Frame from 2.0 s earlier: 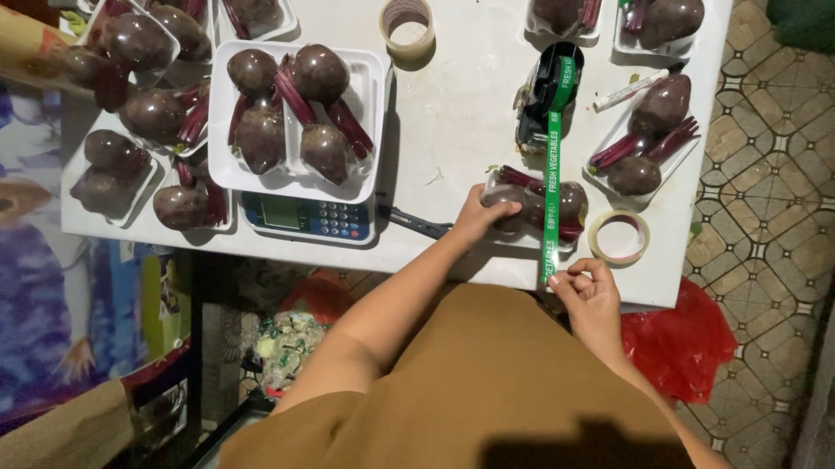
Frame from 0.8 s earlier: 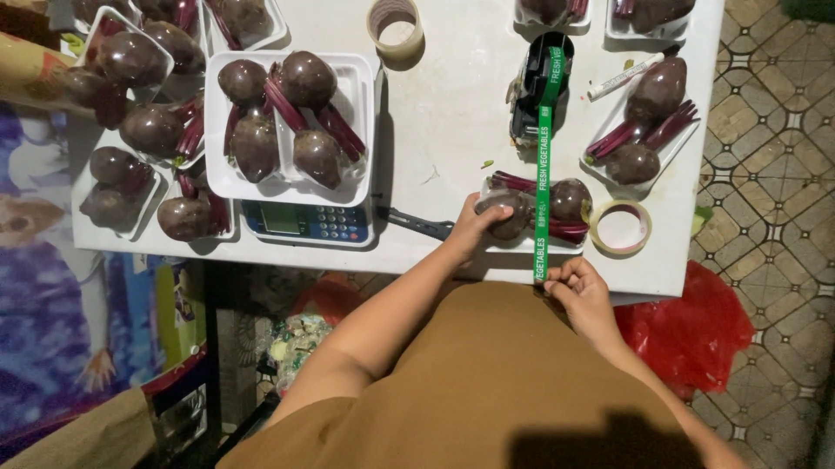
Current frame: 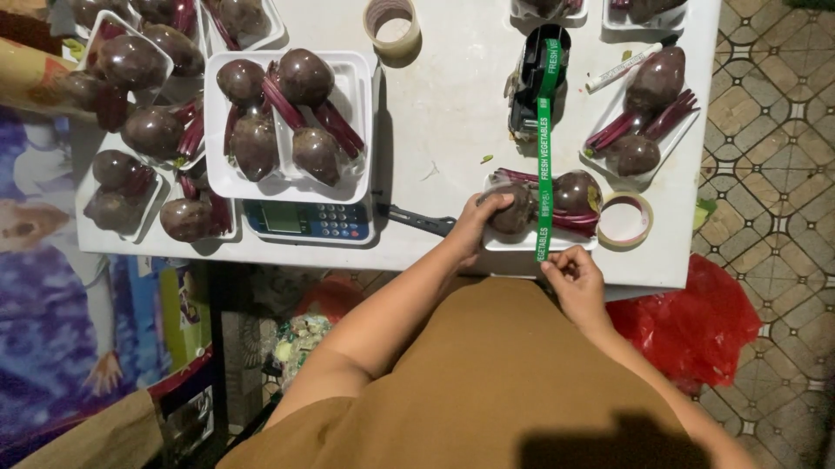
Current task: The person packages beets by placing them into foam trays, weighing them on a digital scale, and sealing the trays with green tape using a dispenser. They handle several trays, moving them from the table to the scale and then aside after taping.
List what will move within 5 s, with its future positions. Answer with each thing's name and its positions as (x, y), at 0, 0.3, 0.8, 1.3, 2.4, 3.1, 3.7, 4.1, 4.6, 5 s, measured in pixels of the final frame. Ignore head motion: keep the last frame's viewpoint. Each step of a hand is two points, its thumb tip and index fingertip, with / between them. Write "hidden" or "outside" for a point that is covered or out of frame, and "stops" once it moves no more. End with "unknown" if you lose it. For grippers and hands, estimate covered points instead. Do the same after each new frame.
wrapped foam tray of beets: (541, 210) (545, 209) (528, 201) (528, 200) (523, 191) (523, 190) (522, 187) (523, 197) (534, 207) (554, 235)
green printed tape strip: (544, 202) (546, 199) (535, 194) (543, 185) (538, 175) (536, 174) (535, 177) (538, 189) (556, 206) (574, 241)
left hand: (515, 190)/(507, 191) (514, 190)/(510, 190) (504, 200)/(486, 184) (509, 203)/(493, 177) (505, 190)/(489, 171) (503, 189)/(488, 170) (505, 186)/(491, 169) (506, 204)/(492, 172) (522, 234)/(507, 176) (527, 262)/(536, 188)
right hand: (547, 264)/(561, 268) (549, 254)/(565, 258) (590, 216)/(596, 220) (543, 134)/(544, 136) (539, 133)/(547, 124) (537, 138)/(537, 124) (534, 139)/(535, 125) (543, 148)/(556, 116) (556, 178)/(570, 137) (567, 208)/(540, 200)

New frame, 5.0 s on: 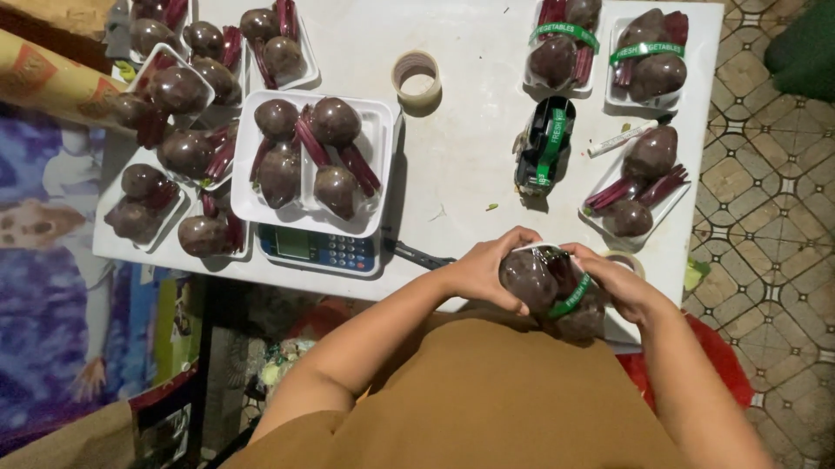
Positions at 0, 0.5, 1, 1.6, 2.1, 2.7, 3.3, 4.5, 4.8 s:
wrapped foam tray of beets: (553, 289) (510, 76) (486, 40) (481, 44) (481, 44) (483, 46) (484, 43) (482, 58) (482, 58)
wrapped foam tray of beets: (639, 185) (639, 185) (634, 197) (635, 190) (544, 262) (516, 280) (516, 280) (523, 275) (528, 281)
thin roll of clear tape: (622, 270) (622, 270) (622, 270) (622, 270) (622, 270) (622, 270) hidden (610, 288) (634, 247)
green printed tape strip: (571, 297) (513, 78) (490, 30) (484, 36) (484, 36) (480, 34) (479, 27) (501, 42) (501, 42)
left hand: (527, 313)/(539, 244) (472, 81)/(481, 76) (469, 37)/(459, 79) (473, 78)/(447, 98) (482, 214)/(500, 222) (476, 43)/(454, 96) (455, 31)/(459, 85) (487, 275)/(481, 280) (495, 284)/(495, 296)
right hand: (567, 265)/(542, 255) (676, 255)/(671, 243) (676, 208)/(666, 215) (683, 192)/(672, 192) (587, 267)/(575, 269) (567, 282)/(574, 282) (497, 76)/(526, 60) (623, 307)/(639, 285) (647, 255)/(674, 249)

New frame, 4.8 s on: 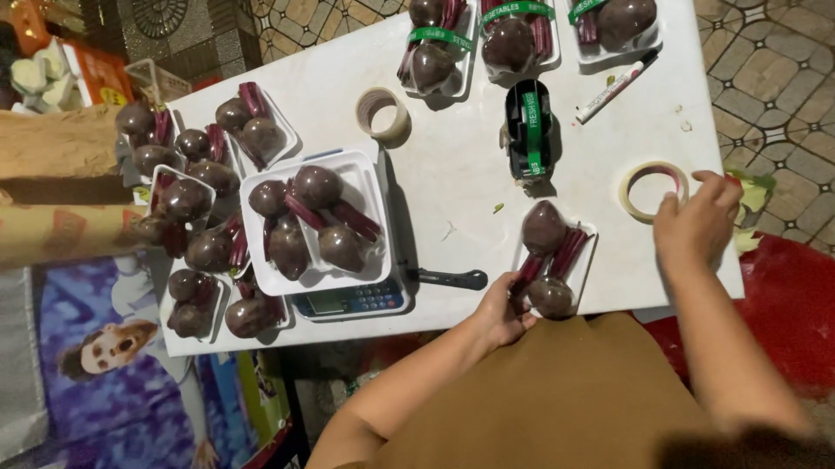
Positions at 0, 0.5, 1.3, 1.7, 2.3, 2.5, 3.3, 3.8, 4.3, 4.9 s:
wrapped foam tray of beets: (549, 262) (549, 243) (540, 246) (540, 246) (540, 246) (540, 243) (544, 249) (548, 246) (560, 243) (555, 250)
green printed tape strip: hidden hidden (541, 147) (550, 195) (552, 232) (552, 234) (554, 235) (554, 232) stops
left hand: (520, 274)/(523, 286) (506, 230)/(481, 236) (528, 185)/(525, 174) (528, 182)/(526, 171) (524, 209)/(487, 180) (529, 251)/(488, 242) (540, 245)/(519, 236) (533, 246)/(518, 237) (535, 241)/(528, 240) (528, 239)/(522, 236)
right hand: (672, 196)/(700, 181) (605, 216)/(598, 223) (543, 162)/(545, 161) (560, 242)/(561, 232) (567, 294)/(580, 268) (576, 295)/(588, 270) (581, 314)/(572, 303) (580, 315)/(569, 302) (579, 311)/(569, 300) (571, 312)/(550, 286)

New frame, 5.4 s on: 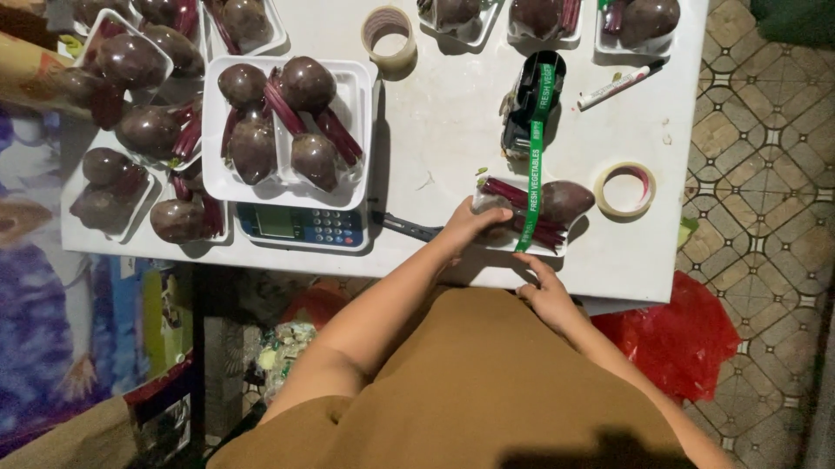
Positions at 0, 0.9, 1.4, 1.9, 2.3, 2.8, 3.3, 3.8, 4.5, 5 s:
wrapped foam tray of beets: (528, 215) (507, 215) (506, 212) (509, 213) (527, 234) (558, 262) (697, 186) (633, 167) (643, 155) (643, 155)
green printed tape strip: (532, 202) (520, 202) (521, 203) (524, 209) (541, 234) (554, 264) (687, 184) (628, 162) (637, 151) (637, 151)
left hand: (521, 210)/(500, 202) (499, 214)/(487, 202) (500, 213)/(486, 200) (502, 230)/(488, 195) (504, 264)/(503, 203) (545, 252)/(534, 205) (495, 215)/(495, 195) (392, 277)/(391, 266) (326, 211)/(326, 205) (307, 162)/(315, 178)
right hand: (518, 293)/(514, 257) (530, 154)/(535, 158) (528, 157)/(535, 163) (530, 165)/(535, 167) (550, 205)/(555, 198) (575, 257)/(555, 217) (714, 193)/(720, 186) (648, 161)/(664, 141) (574, 35)/(586, 2) (308, 45)/(328, 55)

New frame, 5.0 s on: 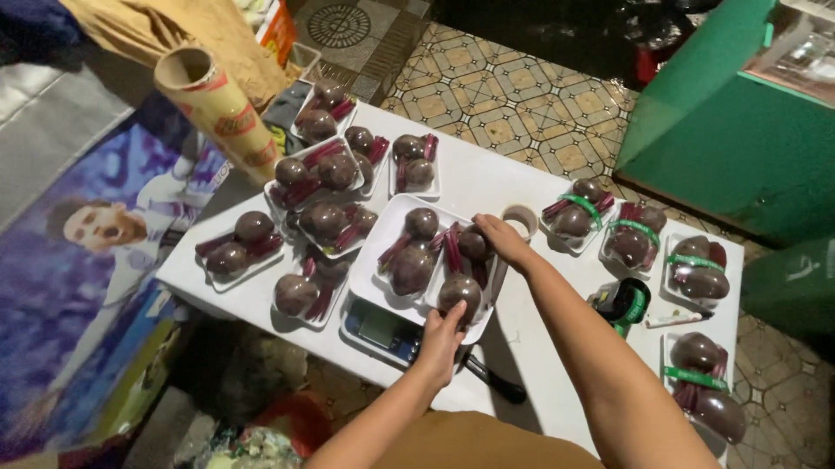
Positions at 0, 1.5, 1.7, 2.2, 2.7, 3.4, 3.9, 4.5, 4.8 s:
wrapped foam tray of beets: (466, 274) (591, 418) (591, 418) (591, 418) (591, 418) (591, 418) (599, 416) (588, 394) (607, 406)
thin roll of clear tape: hidden (646, 387) (647, 460) outside stops
black utility knife: (496, 382) (498, 381) (508, 370) (496, 319) stops
green printed tape strip: hidden hidden hidden hidden (606, 324) (605, 390) (618, 390) (617, 392) (625, 393)
left hand: (465, 296)/(439, 304) (498, 418)/(509, 399) (504, 412)/(509, 390) (593, 358)/(593, 331) (590, 351)/(590, 339) (587, 351)/(565, 323) (597, 413)/(557, 384) (584, 385)/(560, 329) (607, 402)/(592, 345)
right hand: (475, 212)/(473, 218) (635, 419)/(637, 409) outside (622, 406)/(625, 395) (598, 337)/(596, 335) (602, 454)/(596, 458) (612, 451)/(608, 445) (608, 463)/(601, 441) (622, 465)/(615, 441)

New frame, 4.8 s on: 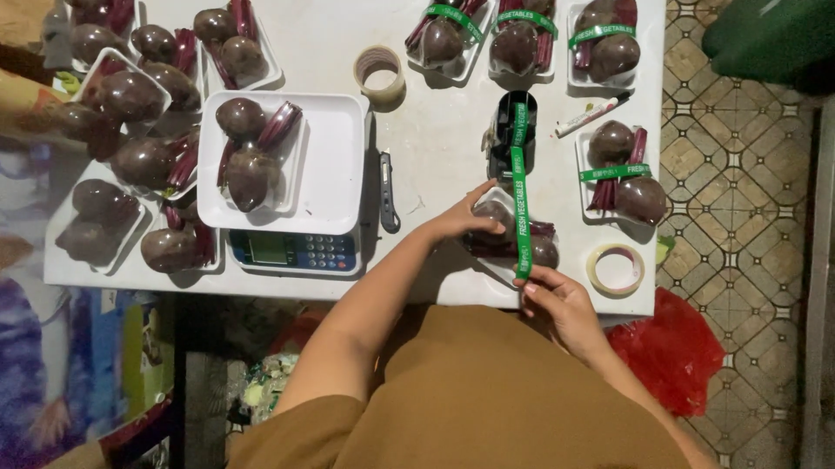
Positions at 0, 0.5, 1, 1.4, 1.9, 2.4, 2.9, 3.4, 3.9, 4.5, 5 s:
green printed tape strip: (521, 218) (514, 229) (516, 230) (515, 230) (514, 229) (515, 227) (507, 226) (509, 230) (505, 232) (506, 235) (515, 240)
left hand: (508, 233)/(496, 179) (485, 235)/(472, 219) (494, 228)/(479, 218) (493, 222)/(479, 214) (491, 219)/(481, 212) (496, 220)/(487, 214) (488, 219)/(474, 210) (489, 223)/(475, 214) (485, 228)/(473, 219) (489, 236)/(472, 215) (498, 265)/(486, 211)
right hand: (526, 287)/(520, 268) (518, 301)/(512, 283) (519, 302)/(513, 284) (517, 301)/(510, 283) (513, 294)/(507, 282) (507, 276)/(506, 279) (500, 274)/(501, 280) (537, 268)/(540, 274) (504, 187)/(508, 190) (508, 192)/(510, 193) (509, 208)/(515, 214)

